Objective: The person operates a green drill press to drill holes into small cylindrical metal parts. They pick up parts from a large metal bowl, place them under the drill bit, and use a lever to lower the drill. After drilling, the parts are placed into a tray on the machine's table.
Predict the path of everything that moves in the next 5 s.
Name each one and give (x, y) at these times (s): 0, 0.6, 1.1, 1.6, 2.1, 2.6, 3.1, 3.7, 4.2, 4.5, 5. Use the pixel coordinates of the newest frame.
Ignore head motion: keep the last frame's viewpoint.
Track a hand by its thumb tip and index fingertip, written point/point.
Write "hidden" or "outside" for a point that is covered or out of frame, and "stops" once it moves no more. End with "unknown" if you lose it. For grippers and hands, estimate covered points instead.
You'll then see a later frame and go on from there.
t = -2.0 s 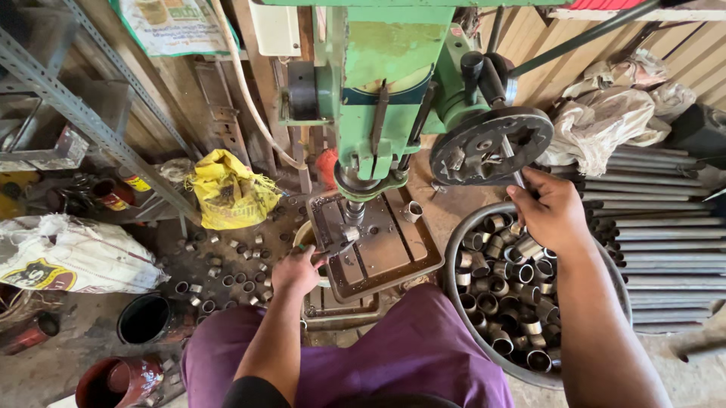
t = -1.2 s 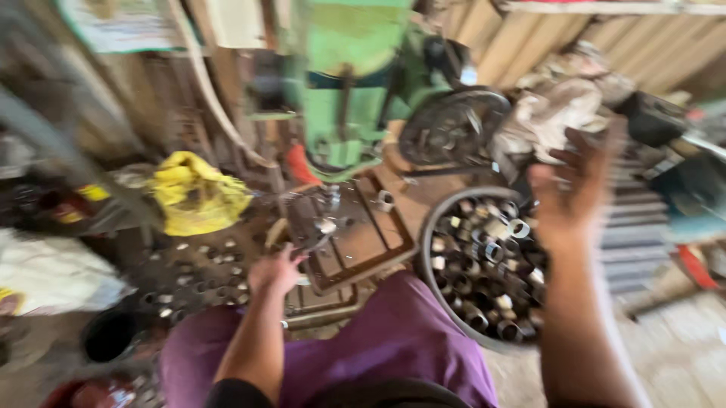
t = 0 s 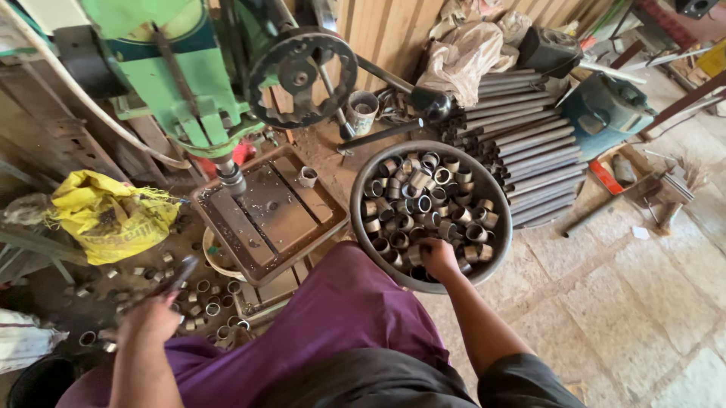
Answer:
metal pliers with red handles: (172, 281) (305, 264) (294, 265) (239, 252) (239, 242) stops
drill press feed wheel with lever arms: (301, 78) (301, 78) (301, 78) (301, 78) (330, 97) (337, 101) (339, 101) stops
short metal sleeve: (417, 253) (337, 250) (318, 251) (255, 230) (253, 223) stops
left hand: (175, 315)/(173, 304) (285, 307)/(294, 288) (273, 311)/(282, 296) (224, 269)/(223, 258) (231, 254)/(221, 250) stops
right hand: (419, 246)/(415, 237) (356, 242)/(334, 236) (337, 244)/(315, 242) (425, 153)/(416, 149) (414, 127)/(404, 116) (387, 138)/(383, 120) (370, 144)/(372, 126) (365, 145)/(369, 127) (363, 143)/(370, 131) (361, 141)/(364, 136) (362, 134)/(362, 144)

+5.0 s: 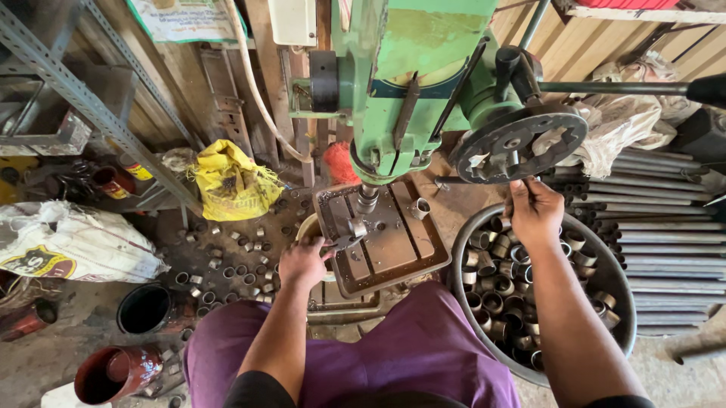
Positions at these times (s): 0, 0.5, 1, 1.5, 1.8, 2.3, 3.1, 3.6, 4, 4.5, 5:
metal pliers with red handles: (341, 241) (341, 241) (341, 238) (339, 242) (340, 240) (341, 243) (339, 241) (339, 241) (341, 245) (346, 240) (310, 255)
short metal sleeve: (358, 228) (357, 226) (356, 224) (355, 228) (357, 226) (358, 229) (357, 228) (356, 227) (357, 231) (364, 224) (331, 234)
left hand: (333, 252)/(323, 247) (331, 250)/(322, 248) (331, 251)/(322, 244) (326, 255)/(317, 248) (326, 254)/(321, 241) (328, 258)/(321, 243) (323, 255)/(321, 241) (328, 252)/(320, 242) (324, 257)/(320, 245) (331, 264)/(326, 236) (301, 278)/(301, 268)
right hand: (513, 179)/(507, 188) (561, 109)/(526, 110) (718, 30)/(596, 29) (515, 196)/(517, 187) (601, 146)/(614, 128) (602, 150)/(614, 127) (557, 195)/(560, 178) (529, 197)/(537, 175) (506, 191)/(510, 180) (599, 206)/outside (539, 271)/(547, 261)

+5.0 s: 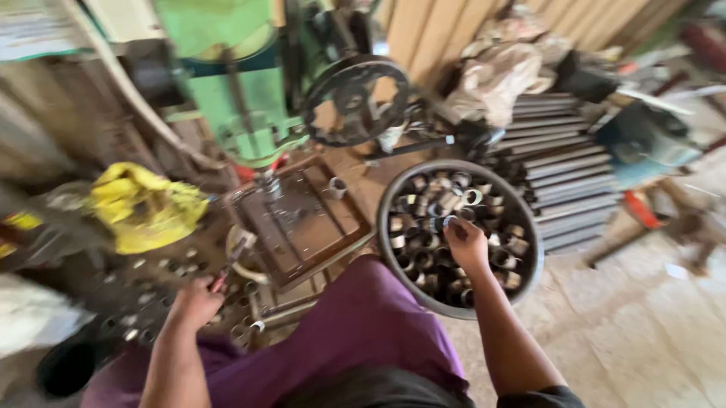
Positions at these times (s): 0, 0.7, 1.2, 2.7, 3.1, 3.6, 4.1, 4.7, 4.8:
metal pliers with red handles: (227, 266) (280, 268) (318, 270) (254, 243) stops
drill press feed wheel with lever arms: (355, 101) (355, 101) (355, 101) (362, 106) (378, 108) (372, 110) (377, 110) stops
short metal sleeve: hidden (435, 243) (361, 246) (269, 224) stops
left hand: (220, 292)/(220, 282) (167, 303)/(144, 303) (275, 313)/(289, 297) (246, 254)/(238, 250) stops
right hand: (444, 226)/(449, 215) (429, 236)/(433, 237) (374, 245)/(362, 228) (453, 116)/(445, 105) (424, 154)/(415, 131) (423, 146)/(417, 126) (396, 158)/(396, 146) (390, 156)/(394, 142) (391, 156)/(396, 142)

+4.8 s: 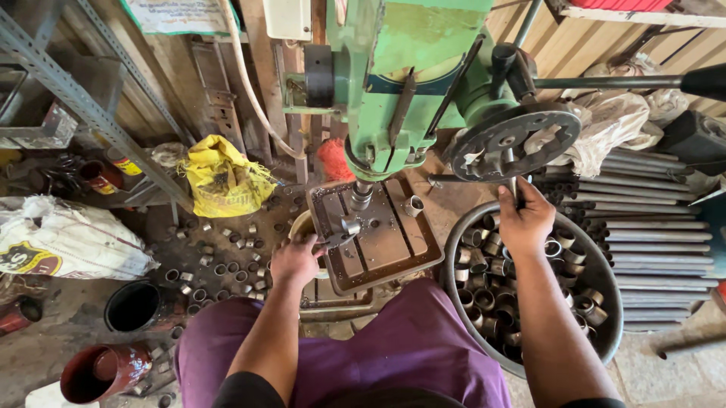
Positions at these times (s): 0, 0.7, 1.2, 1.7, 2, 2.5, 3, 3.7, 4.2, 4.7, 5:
metal pliers with red handles: (334, 239) (334, 239) (334, 235) (336, 237) (336, 238) (334, 236) (331, 238) (335, 235) (333, 239) (255, 258) (259, 256)
drill press feed wheel with lever arms: (513, 142) (519, 139) (531, 141) (530, 145) (524, 147) (521, 142) (510, 142) (510, 136) (511, 127) stops
left hand: (325, 249)/(315, 238) (324, 248)/(314, 239) (322, 247)/(314, 237) (326, 247)/(317, 240) (325, 250)/(315, 237) (325, 246)/(314, 239) (322, 248)/(312, 241) (324, 247)/(315, 241) (314, 260)/(310, 240) (261, 277)/(258, 265) (255, 284)/(254, 270)
right hand: (503, 188)/(512, 175) (502, 185)/(507, 173) (506, 188)/(511, 176) (554, 92)/(558, 73) outside/(514, 17) (550, 191)/(545, 167) (530, 199)/(530, 170) (568, 202)/(579, 173) (574, 224)/(661, 200) (566, 307)/(577, 292) (542, 330)/(542, 306)

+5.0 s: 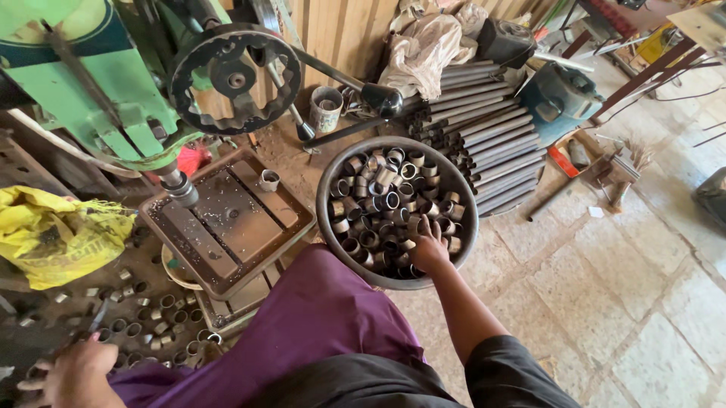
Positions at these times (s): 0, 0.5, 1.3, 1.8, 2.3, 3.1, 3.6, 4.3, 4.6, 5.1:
metal pliers with red handles: (96, 320) (244, 274) (248, 268) (185, 263) (183, 259) (186, 259) (184, 259) (179, 260) stops
drill press feed wheel with lever arms: (236, 80) (236, 80) (236, 80) (242, 87) (272, 92) (285, 97) (287, 97) (281, 100) (277, 100) (282, 97)
short metal sleeve: (417, 226) (354, 231) (278, 247) (201, 239) (197, 235) (199, 237) (198, 235) (195, 237) stops
left hand: (104, 351)/(98, 338) (226, 310)/(235, 296) (241, 298)/(237, 286) (178, 276)/(165, 271) (174, 276)/(163, 270) (177, 273)/(163, 271) (177, 272)/(163, 270) (172, 275)/(158, 272) stops
right hand: (409, 252)/(403, 233) (367, 223)/(358, 216) (287, 240)/(284, 233) (412, 63)/(368, 73) (344, 118)/(336, 106) (316, 140)/(313, 118) (317, 140)/(314, 119) (305, 143)/(307, 137) (300, 142)/(303, 131) (298, 141)/(302, 128)

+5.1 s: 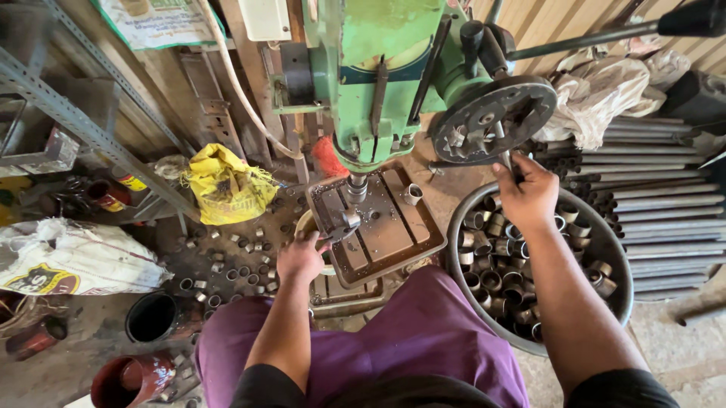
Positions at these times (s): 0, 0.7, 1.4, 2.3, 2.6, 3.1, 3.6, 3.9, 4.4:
metal pliers with red handles: (335, 235) (341, 232) (341, 235) (339, 232) (337, 233) (340, 236) (349, 236) (350, 241) (336, 240)
drill press feed wheel with lever arms: (493, 120) (515, 120) (510, 130) (505, 120) (498, 119) (493, 124) (498, 117) (500, 110) (500, 110)
left hand: (328, 245)/(318, 239) (331, 245)/(321, 239) (332, 246)/(320, 238) (329, 245)/(320, 239) (326, 244)/(318, 239) (329, 250)/(321, 243) (346, 250)/(329, 246) (349, 254)/(331, 250) (324, 266)/(315, 247)
right hand: (497, 165)/(504, 153) (518, 79)/(503, 80) (632, 30)/(541, 57) (515, 156)/(524, 156) (509, 152)/(516, 147) (515, 165)/(522, 153) (584, 161)/(663, 109) (611, 177)/(718, 146) (600, 248)/(631, 225)

